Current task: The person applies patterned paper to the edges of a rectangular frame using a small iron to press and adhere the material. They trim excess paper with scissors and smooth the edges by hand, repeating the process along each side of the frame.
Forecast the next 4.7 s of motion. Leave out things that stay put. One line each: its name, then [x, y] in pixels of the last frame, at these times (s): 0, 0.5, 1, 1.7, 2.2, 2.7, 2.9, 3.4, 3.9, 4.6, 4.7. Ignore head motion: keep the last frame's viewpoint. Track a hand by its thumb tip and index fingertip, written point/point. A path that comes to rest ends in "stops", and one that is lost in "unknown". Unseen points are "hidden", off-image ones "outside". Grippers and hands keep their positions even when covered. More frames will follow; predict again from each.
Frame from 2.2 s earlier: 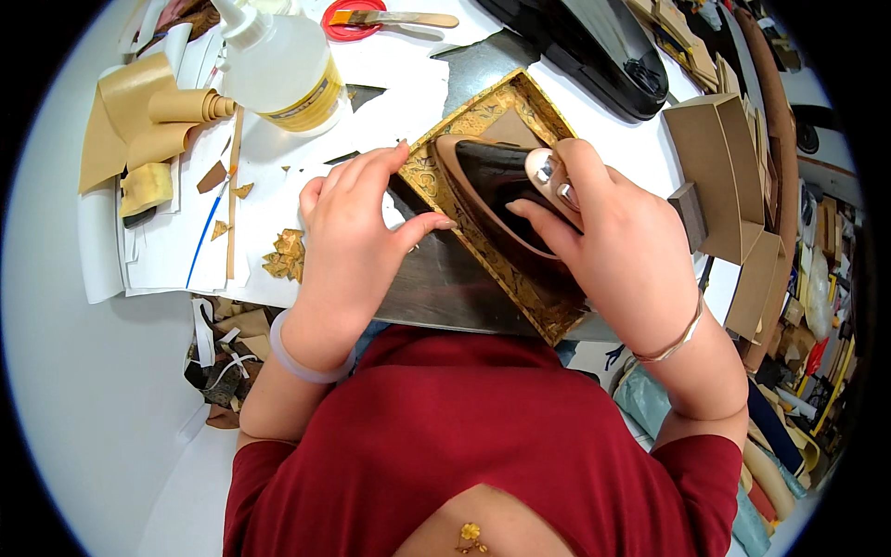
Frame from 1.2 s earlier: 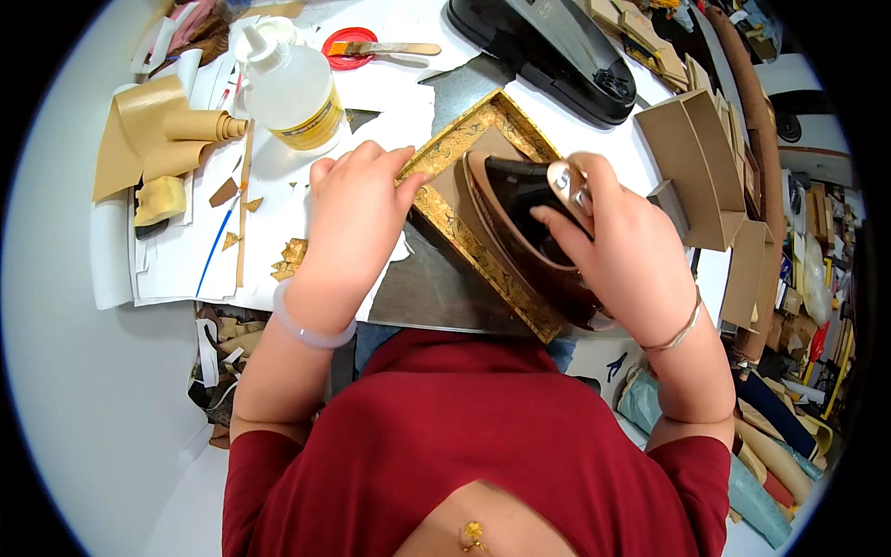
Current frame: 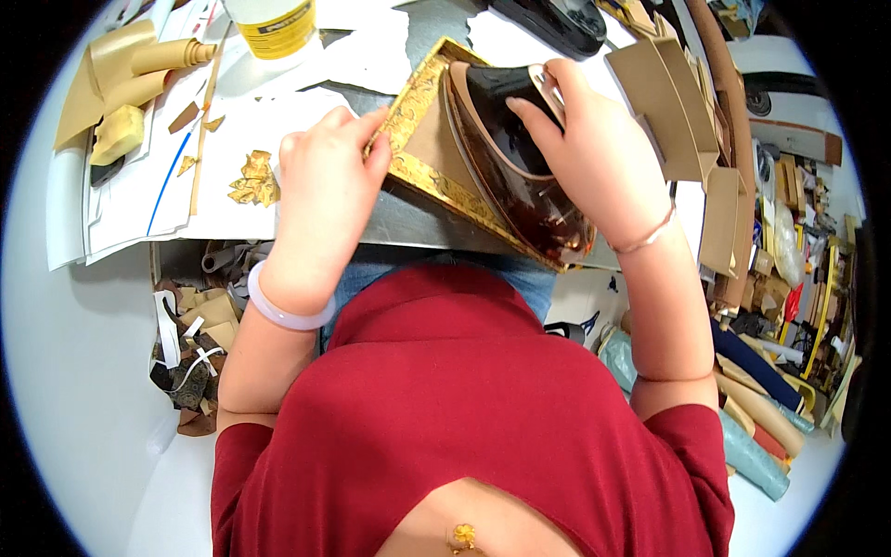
brown and black iron: [518, 156] [508, 152] [517, 169] [530, 183] [532, 184] [537, 167] [546, 182] [637, 101] outside outside outside
rectangular tray frame with gold patterned edges: [480, 156] [470, 155] [473, 166] [491, 164] [497, 171] [496, 177] [495, 184] [496, 229] [501, 208] [501, 227] [494, 232]
left hand: [380, 135]/[382, 113] [380, 139]/[386, 114] [386, 161]/[395, 134] [389, 167]/[393, 131] [405, 112]/[424, 78] [404, 139]/[411, 99] [404, 152]/[408, 116] [385, 167]/[383, 155] [371, 158]/[382, 130] [409, 60]/[418, 75] [417, 54]/[425, 73]
right hand: [521, 101]/[548, 80] [508, 93]/[544, 76] [525, 114]/[561, 95] [545, 144]/[566, 116] [564, 165]/[583, 130] [571, 141]/[584, 104] [591, 160]/[598, 114] [686, 70]/[697, 46] outside [500, 112]/[474, 116] [504, 133]/[476, 132]

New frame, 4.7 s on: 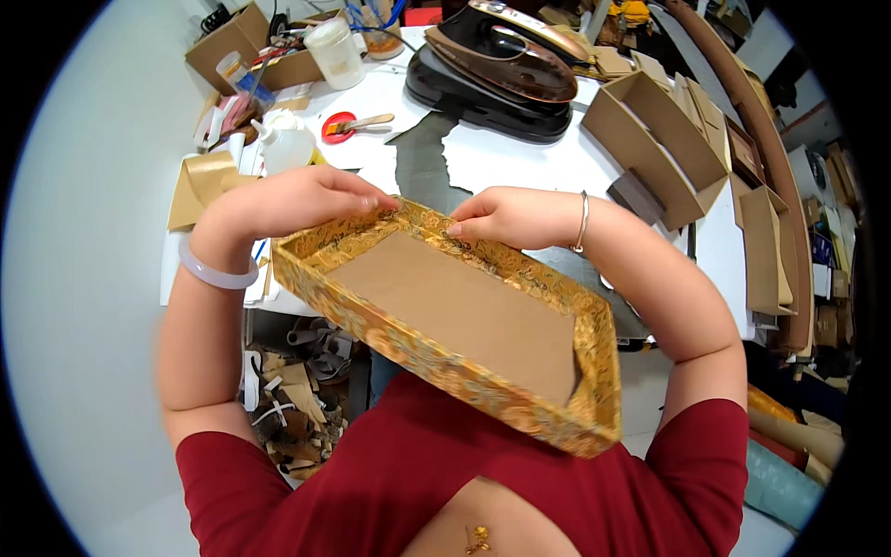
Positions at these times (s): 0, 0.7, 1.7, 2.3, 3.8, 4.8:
rectangular tray frame with gold patterned edges: [457, 312] [383, 312] [365, 342] [367, 341] [366, 344] [338, 351]
left hand: [365, 195]/[387, 202] [283, 285]/[314, 225] [364, 202]/[391, 208] [353, 193]/[379, 199] [368, 180]/[398, 186] [342, 166]/[371, 142]
right hand: [449, 233]/[449, 235] [450, 245]/[434, 247] [440, 241]/[428, 253] [435, 244]/[423, 250] [425, 242]/[414, 242] [395, 304]/[398, 307]

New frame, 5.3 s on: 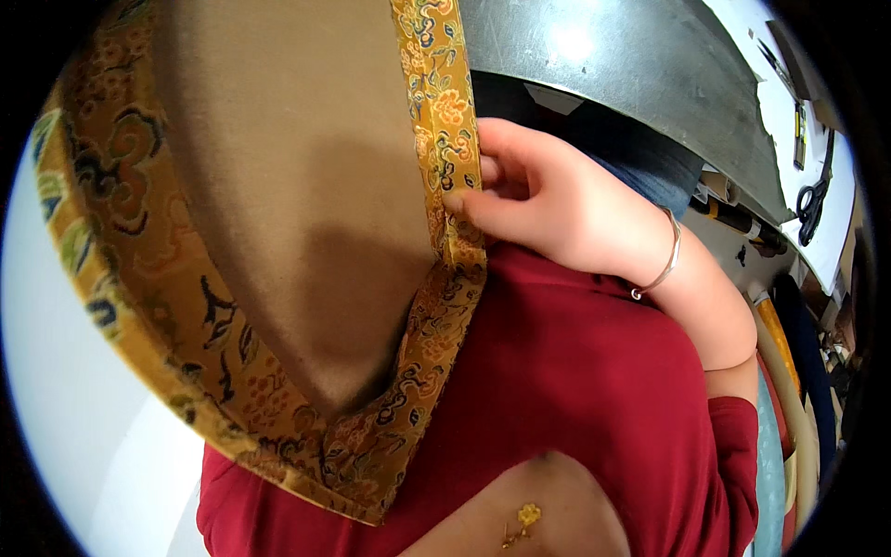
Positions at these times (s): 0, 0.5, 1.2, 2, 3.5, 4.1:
rectangular tray frame with gold patterned edges: [285, 139] [272, 149] [365, 70] [352, 58] outside outside
right hand: [457, 208]/[420, 163] [491, 266]/[450, 223] [688, 217]/[547, 122] [635, 328]/[520, 155] unknown

